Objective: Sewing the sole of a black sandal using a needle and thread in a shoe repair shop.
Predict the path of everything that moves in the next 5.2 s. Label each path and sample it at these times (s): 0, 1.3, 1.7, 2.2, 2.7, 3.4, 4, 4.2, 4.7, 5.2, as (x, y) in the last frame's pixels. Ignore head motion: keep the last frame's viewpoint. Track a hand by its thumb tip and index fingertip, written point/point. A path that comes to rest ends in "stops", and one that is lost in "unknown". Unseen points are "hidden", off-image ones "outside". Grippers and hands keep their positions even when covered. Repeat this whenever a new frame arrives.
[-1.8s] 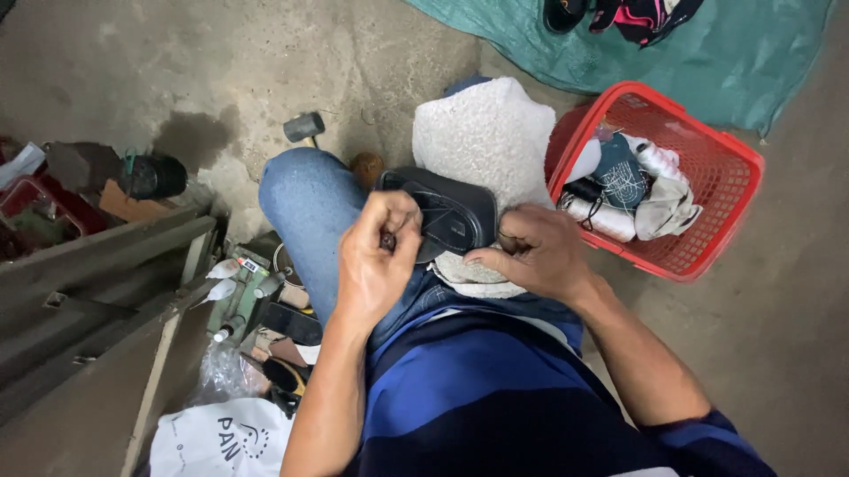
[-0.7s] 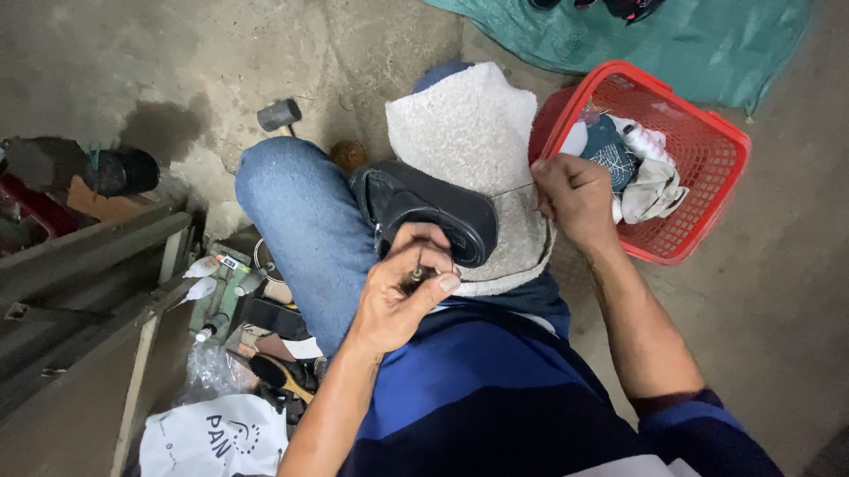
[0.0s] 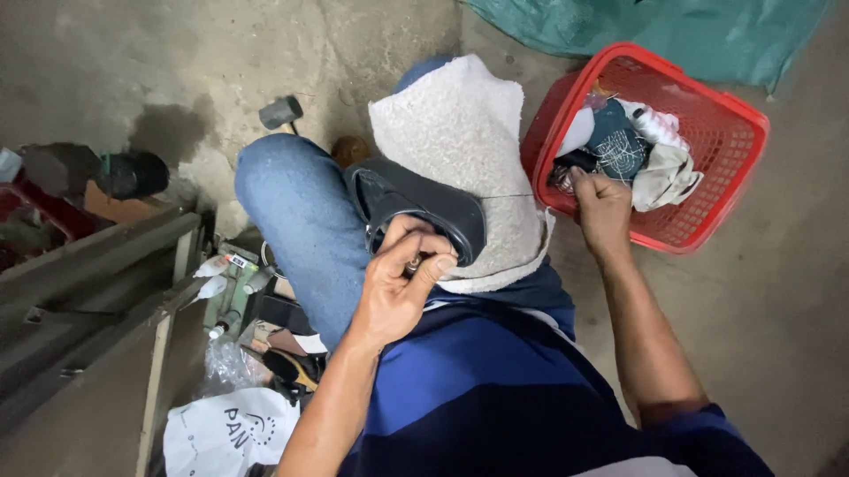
black sandal: (415, 212) (426, 227) (431, 224) (424, 229) (425, 232) (411, 258) (412, 247) (374, 250) (387, 252) (407, 230)
wooden-handled sewing awl: (413, 264) (450, 257) (466, 244) (441, 255) (395, 262) (401, 257) (366, 268) (320, 259) (328, 282) (366, 250)
black thread: (517, 196) hidden hidden hidden (519, 235) (519, 235) (519, 235) (520, 229) (520, 216) (448, 210)
left hand: (451, 258)/(453, 256) (433, 298)/(442, 261) (450, 282)/(465, 245) (418, 298)/(438, 258) (362, 306)/(391, 265) (399, 280)/(416, 257) (380, 266)/(378, 255) (336, 264)/(337, 253) (346, 285)/(343, 276) (379, 242)/(376, 255)
right hand: (578, 176)/(582, 209) (505, 234)/(502, 217) (501, 243)/(502, 223) (466, 265)/(490, 226) (433, 268)/(473, 231) (428, 286)/(463, 245) (428, 284)/(460, 232) (519, 245)/(523, 240) (450, 279)/(443, 249) (486, 234)/(457, 224)

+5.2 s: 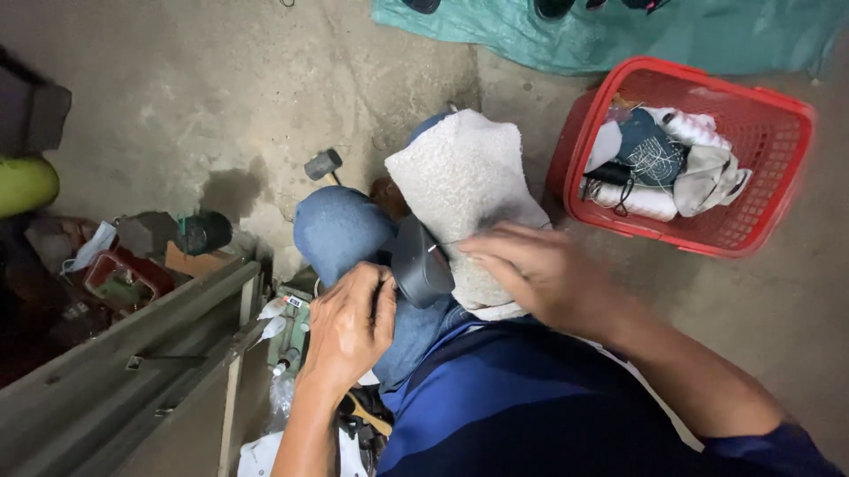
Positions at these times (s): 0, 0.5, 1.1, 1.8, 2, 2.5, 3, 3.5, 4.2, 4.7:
black sandal: (419, 262) (419, 265) (418, 268) (418, 272) (424, 275) (404, 270) (404, 270) (412, 266) (438, 242) (437, 241)
wooden-handled sewing awl: (381, 285) (379, 289) (382, 306) (350, 324) (320, 343) (356, 328) (389, 303) (376, 321) (427, 260) (409, 285)
black thread: (451, 244) (516, 232) (503, 230) (529, 231) (544, 231) (495, 252) (518, 292) (412, 258) (481, 212) (491, 201)
left hand: (392, 277)/(391, 288) (404, 301)/(394, 285) (415, 311)/(388, 303) (394, 329)/(359, 327) (344, 340)/(334, 334) (337, 314)/(385, 325) (407, 291)/(404, 276) (394, 298)/(401, 322) (432, 240)/(431, 229) (439, 266)/(440, 261)
right hand: (487, 264)/(460, 256) (474, 269)/(439, 231) (479, 286)/(428, 246) (466, 281)/(435, 246) (474, 278)/(451, 251) (595, 245)/(579, 217) (687, 389)/(689, 385) (415, 297)/(392, 255) (465, 278)/(451, 204) (475, 286)/(467, 201)

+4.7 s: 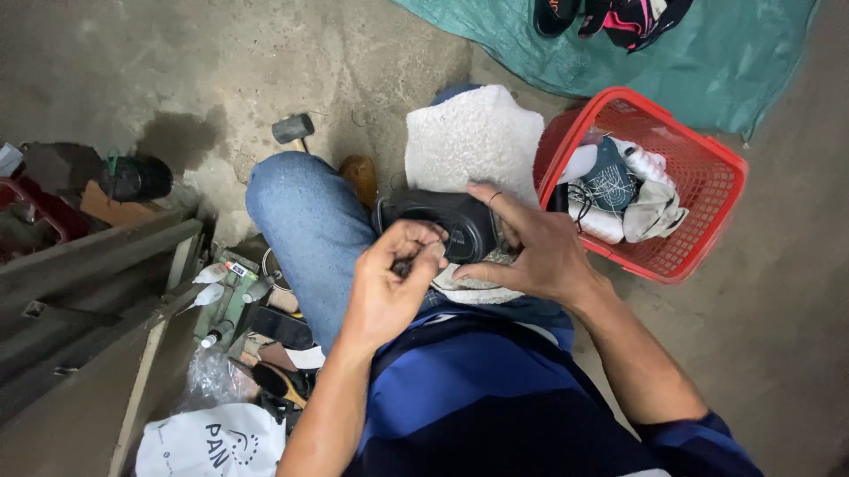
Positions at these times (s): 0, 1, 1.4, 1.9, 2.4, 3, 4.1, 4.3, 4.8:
black sandal: (438, 225) (442, 229) (443, 230) (441, 227) (449, 228) (449, 231) (412, 296) (432, 292) (399, 264)
wooden-handled sewing awl: (403, 265) (405, 273) (422, 269) (420, 273) (431, 271) (439, 289) (337, 396) hidden hidden
black thread: (495, 196) (636, 222) (501, 244) (508, 253) (518, 262) (519, 264) hidden hidden hidden
left hand: (438, 250)/(441, 244) (445, 264)/(445, 255) (459, 255)/(460, 260) (462, 261)/(452, 247) (473, 259)/(454, 209) (481, 275)/(445, 202) (412, 406)/(340, 274) (321, 381)/(291, 308) (367, 308)/(360, 259)
right hand: (463, 278)/(472, 191) (678, 197)/(649, 247) (464, 288)/(505, 247) (469, 276)/(519, 260) (482, 260)/(526, 273) (486, 262)/(532, 275) (452, 342)/(455, 239) (475, 301)/(448, 224) (445, 264)/(411, 220)

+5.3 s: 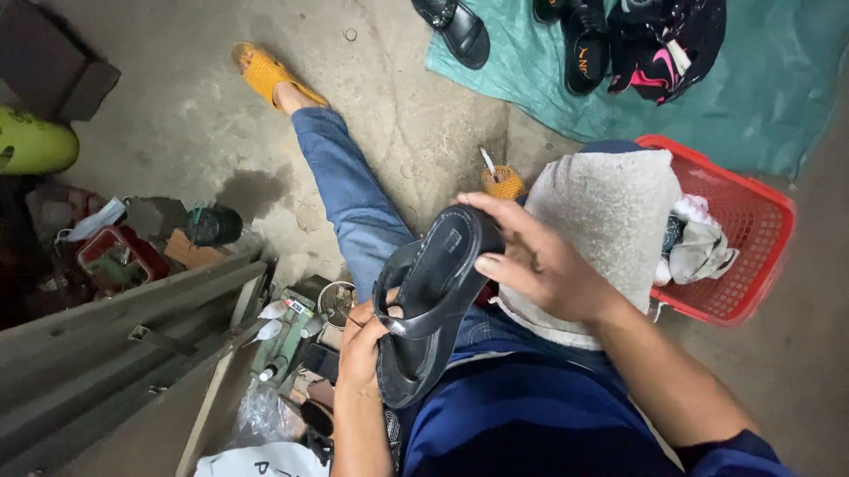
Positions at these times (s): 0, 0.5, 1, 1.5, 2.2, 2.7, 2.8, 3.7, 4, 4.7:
black sandal: (431, 302) (423, 289) (422, 299) (416, 299) (420, 283) (407, 273) (406, 274) (383, 284) (362, 279) (366, 274)
wooden-handled sewing awl: hidden (405, 362) (394, 368) (387, 368) (384, 354) (386, 339) (387, 338) hidden hidden hidden
left hand: (390, 319)/(403, 295) (322, 314)/(385, 287) (289, 309)/(362, 269) (299, 300)/(373, 279) (284, 321)/(358, 308) (332, 297)/(368, 271) (335, 301)/(357, 266) (405, 313)/(355, 268) (408, 318)/(375, 281) (408, 313)/(377, 276)
right hand: (487, 267)/(469, 199) (493, 251)/(491, 192) (473, 304)/(471, 207) (469, 306)/(460, 239) (459, 283)/(467, 230) (462, 271)/(455, 263) (461, 274)/(456, 264) (430, 309)/(424, 290) (423, 297)/(427, 306) (421, 286)/(431, 301)

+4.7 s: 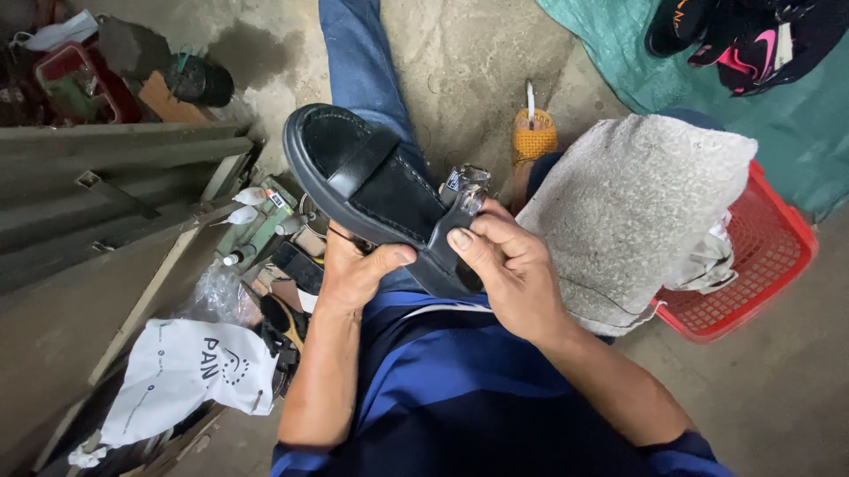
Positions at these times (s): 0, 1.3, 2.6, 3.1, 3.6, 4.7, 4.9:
black sandal: (385, 201) (381, 177) (371, 167) (370, 155) (369, 162) (370, 174) (356, 172)
left hand: (416, 258)/(392, 206) (432, 284)/(416, 233) (384, 266)/(356, 192) (383, 259)/(349, 189) (393, 259)/(340, 182) (401, 259)/(351, 198) (392, 249)/(339, 191)
right hand: (454, 236)/(457, 255) (481, 258)/(488, 195) (474, 289)/(491, 215) (480, 262)/(478, 195) (493, 243)/(480, 193) (498, 251)/(484, 185) (501, 253)/(489, 189)

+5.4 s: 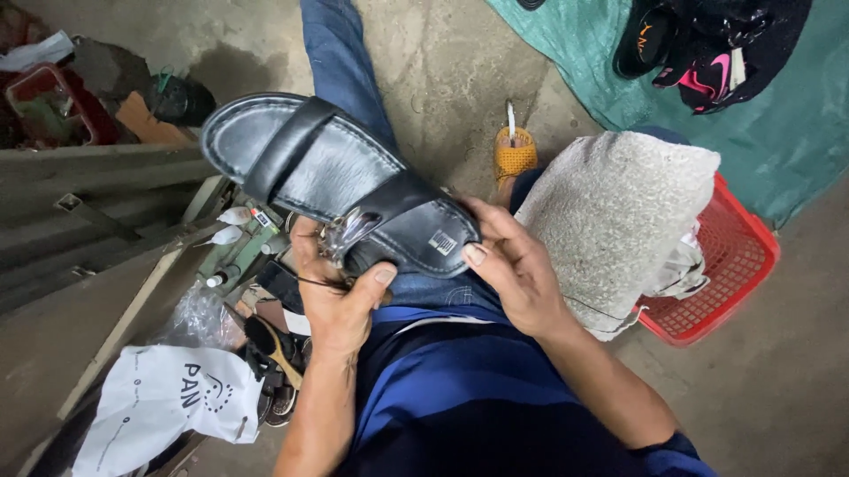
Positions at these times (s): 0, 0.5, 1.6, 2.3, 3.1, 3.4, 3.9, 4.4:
black sandal: (338, 186) (364, 181) (393, 192) (403, 174) (319, 166) (336, 160) (329, 164) (406, 140)
wooden-handled sewing awl: (371, 294) (373, 293) (381, 308) (404, 299) (367, 292) (382, 289) (354, 269) (385, 258)
left hand: (387, 266)/(323, 212) (358, 270)/(355, 225) (342, 260)/(362, 232) (359, 262)/(393, 240) (299, 286)/(320, 212) (331, 290)/(337, 217) (402, 276)/(361, 209) (438, 272)/(400, 176)
right hand: (473, 254)/(464, 200) (488, 245)/(476, 200) (437, 264)/(468, 206) (434, 282)/(418, 269) (434, 296)/(418, 286) (432, 289)/(428, 237) (419, 282)/(421, 212) (480, 274)/(464, 265)

